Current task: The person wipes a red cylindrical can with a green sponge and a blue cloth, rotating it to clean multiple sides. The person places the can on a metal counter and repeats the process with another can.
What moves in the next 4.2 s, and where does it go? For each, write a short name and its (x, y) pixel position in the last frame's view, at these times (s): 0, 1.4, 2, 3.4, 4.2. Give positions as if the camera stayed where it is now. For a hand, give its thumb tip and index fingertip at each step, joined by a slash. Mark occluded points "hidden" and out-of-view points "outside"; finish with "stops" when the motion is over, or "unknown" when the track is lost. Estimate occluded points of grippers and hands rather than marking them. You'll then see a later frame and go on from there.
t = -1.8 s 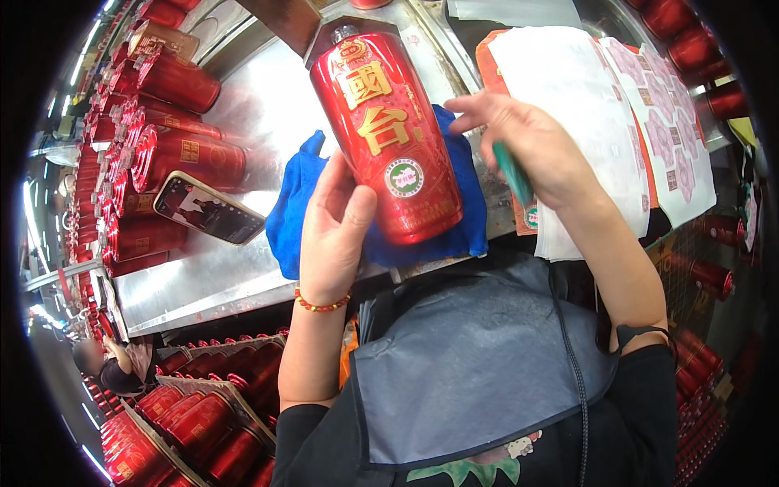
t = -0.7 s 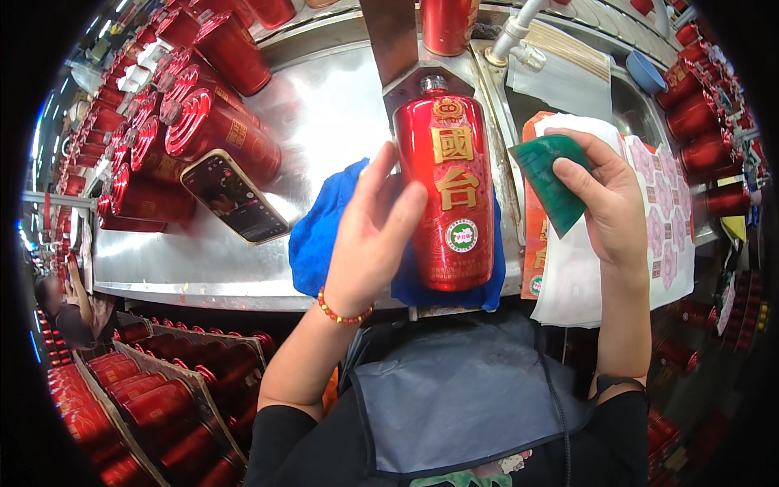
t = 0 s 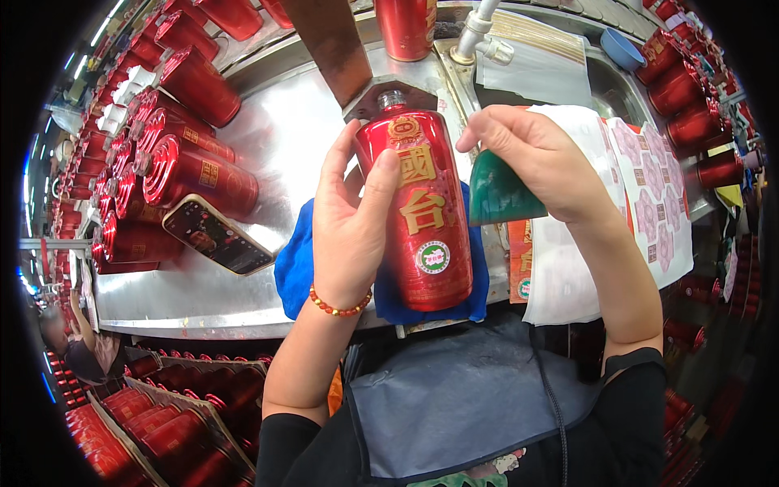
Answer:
green plastic scraper: (503, 192) (440, 96) (444, 111) (465, 121) (493, 155)
left hand: (388, 154)/(359, 121) (413, 157)/(374, 125) (410, 164)/(371, 127) (367, 134)/(394, 111) (461, 337)/(365, 186)
right hand: (472, 118)/(460, 148) (436, 116)/(417, 86) (441, 132)/(428, 110) (463, 134)/(445, 89) (483, 158)/(485, 138)

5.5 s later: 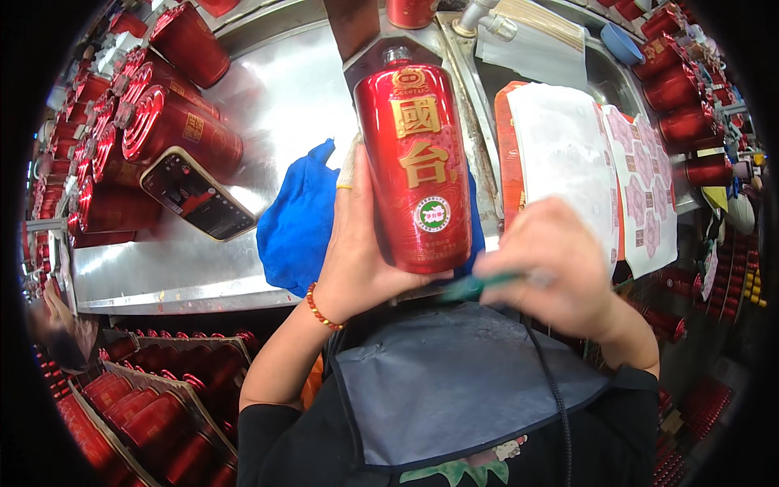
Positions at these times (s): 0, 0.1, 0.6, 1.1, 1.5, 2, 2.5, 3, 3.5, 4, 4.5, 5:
green plastic scraper: (481, 285) (522, 204) (484, 181) (496, 179) (498, 182) (506, 134) (455, 68) (454, 38) (458, 64) (449, 68) (488, 123) (491, 169)
left hand: (439, 263)/(364, 140) (438, 267)/(353, 133) (411, 125)/(361, 89) (397, 123)/(362, 86) (397, 123)/(367, 87) (409, 123)/(370, 87) (440, 143)/(375, 82) (439, 145)/(372, 85) (434, 149)/(366, 86) (434, 147)/(365, 87) (437, 172)/(348, 97) (446, 292)/(350, 143)
right hand: (491, 291)/(480, 268) (517, 201)/(506, 154) (425, 121)/(438, 85) (431, 126)/(430, 84) (432, 127)/(436, 94) (439, 83)/(431, 79) (457, 86)/(446, 55) (458, 58)/(437, 24) (466, 85)/(448, 50) (459, 80)/(439, 51) (482, 123)/(483, 102) (487, 165)/(487, 150)

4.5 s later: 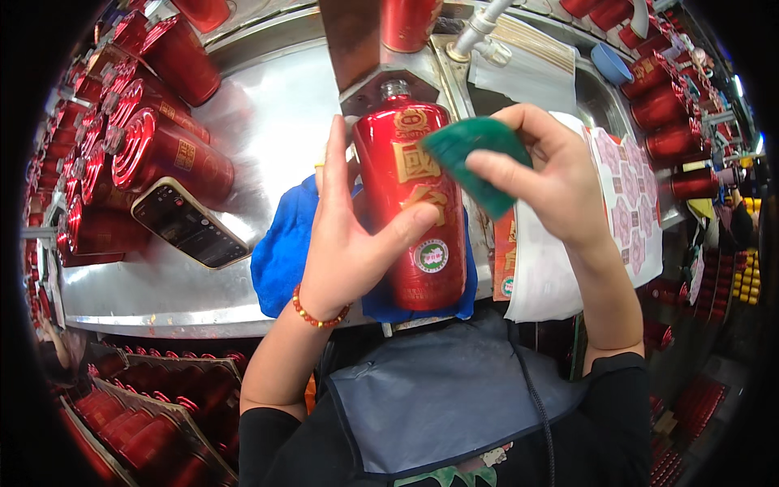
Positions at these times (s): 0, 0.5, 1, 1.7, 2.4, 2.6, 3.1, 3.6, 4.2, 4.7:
green plastic scraper: (480, 161) (481, 202) (476, 295) (470, 267) (433, 327) (420, 328) (428, 312) (444, 230) (460, 218) (480, 97)
left hand: (429, 209)/(339, 128) (438, 321)/(342, 178) (431, 279)/(363, 174) (437, 270)/(365, 168) (434, 264)/(371, 179) (432, 264)/(376, 184) (432, 280)/(365, 184) unknown
right hand: (474, 162)/(475, 138) (477, 199)/(476, 183) (486, 307)/(474, 303) (488, 279)/(474, 257) (462, 316)/(428, 302) (456, 319)/(414, 310) (469, 292)/(442, 284) (483, 235)/(451, 202) (482, 234)/(456, 198) (470, 115)/(458, 82)

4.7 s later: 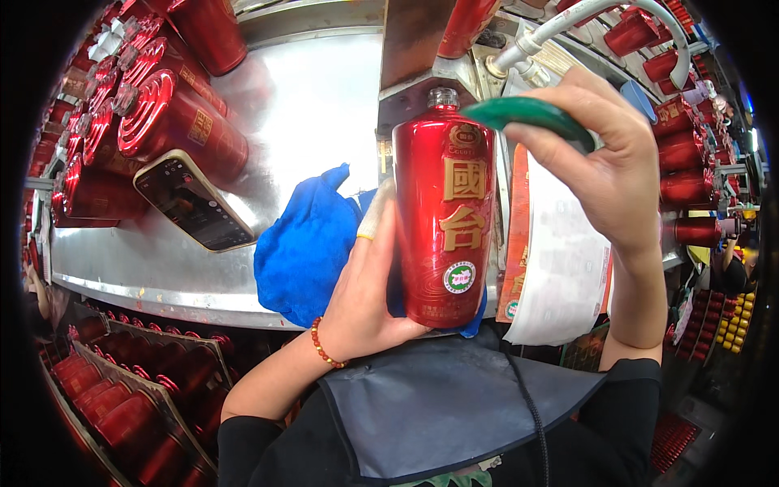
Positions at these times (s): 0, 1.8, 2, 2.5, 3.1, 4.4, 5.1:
green plastic scraper: (529, 122) (475, 130) (498, 110) (525, 176) (506, 207) (476, 226) (467, 213)
left hand: (444, 309)/(396, 190) (446, 298)/(387, 175) (446, 304)/(384, 178) (437, 298)/(382, 177) (435, 299)/(387, 179) stops
right hand: (515, 138)/(511, 102) (473, 156)/(466, 129) (475, 146)/(472, 122) (504, 182)/(505, 163) (515, 192)/(510, 168) (486, 231)/(488, 209) (503, 217)/(480, 188)

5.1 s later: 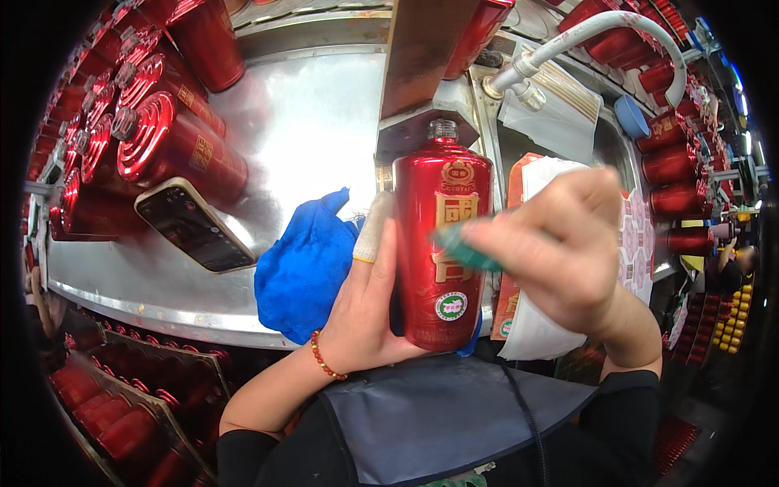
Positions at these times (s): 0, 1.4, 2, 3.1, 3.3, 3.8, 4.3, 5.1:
red bottle with gold characters: (442, 246) (441, 262) (441, 262) (441, 262) (441, 262) (441, 262) (441, 262) (443, 246)
green plastic scraper: (465, 246) (465, 349) (475, 165) (606, 191) (646, 197) (623, 247) (539, 225) (472, 231)
blue cloth: (304, 268) (304, 268) (325, 277) (375, 221) (422, 205) (440, 227) (352, 311) (300, 304)
left hand: (445, 334)/(390, 210) (365, 319)/(319, 229) (337, 278)/(330, 238) (407, 245)/(373, 181) (512, 232)/(515, 167) (502, 290)/(493, 268) (348, 314)/(351, 259) (477, 344)/(407, 205)
right hand: (500, 248)/(478, 224) (489, 348)/(460, 354) (462, 175)/(469, 147) (594, 197)/(592, 166) (652, 189)/(648, 170) (629, 238)/(626, 220) (537, 232)/(532, 209) (495, 243)/(462, 219)

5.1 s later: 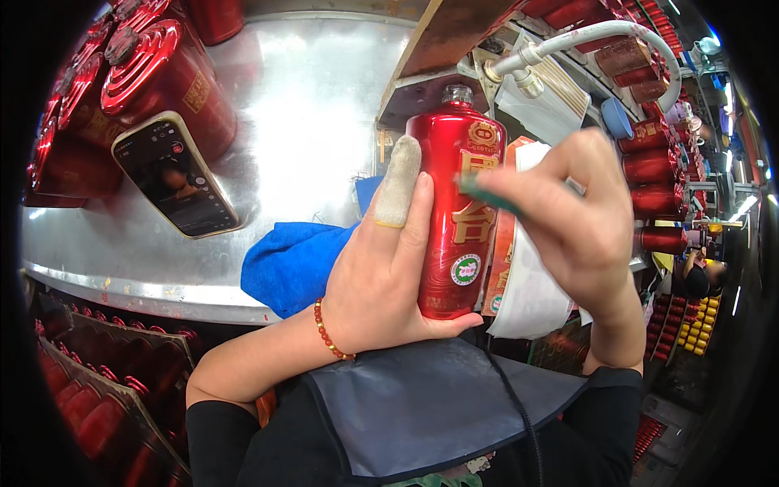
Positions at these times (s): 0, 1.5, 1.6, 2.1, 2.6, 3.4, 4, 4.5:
green plastic scraper: (489, 195) (500, 178) (449, 273) (524, 312) (571, 312) (559, 333) (592, 326) hidden
small square decal: hidden hidden hidden hidden (584, 280) (571, 301) (582, 246) (509, 291)
left hand: (473, 317)/(423, 164) (465, 313)/(416, 162) (460, 308)/(418, 164) (406, 302)/(390, 176) (341, 256)/(315, 178) (352, 268)/(344, 211) (430, 285)/(458, 208) (430, 294)/(398, 179)
right hand: (506, 210)/(485, 180) (506, 197)/(493, 165) (481, 262)/(460, 241) (526, 312)/(532, 289) (591, 281)/(589, 282) (577, 313)/(574, 311) (593, 281)/(587, 267) (570, 317)/(547, 299)

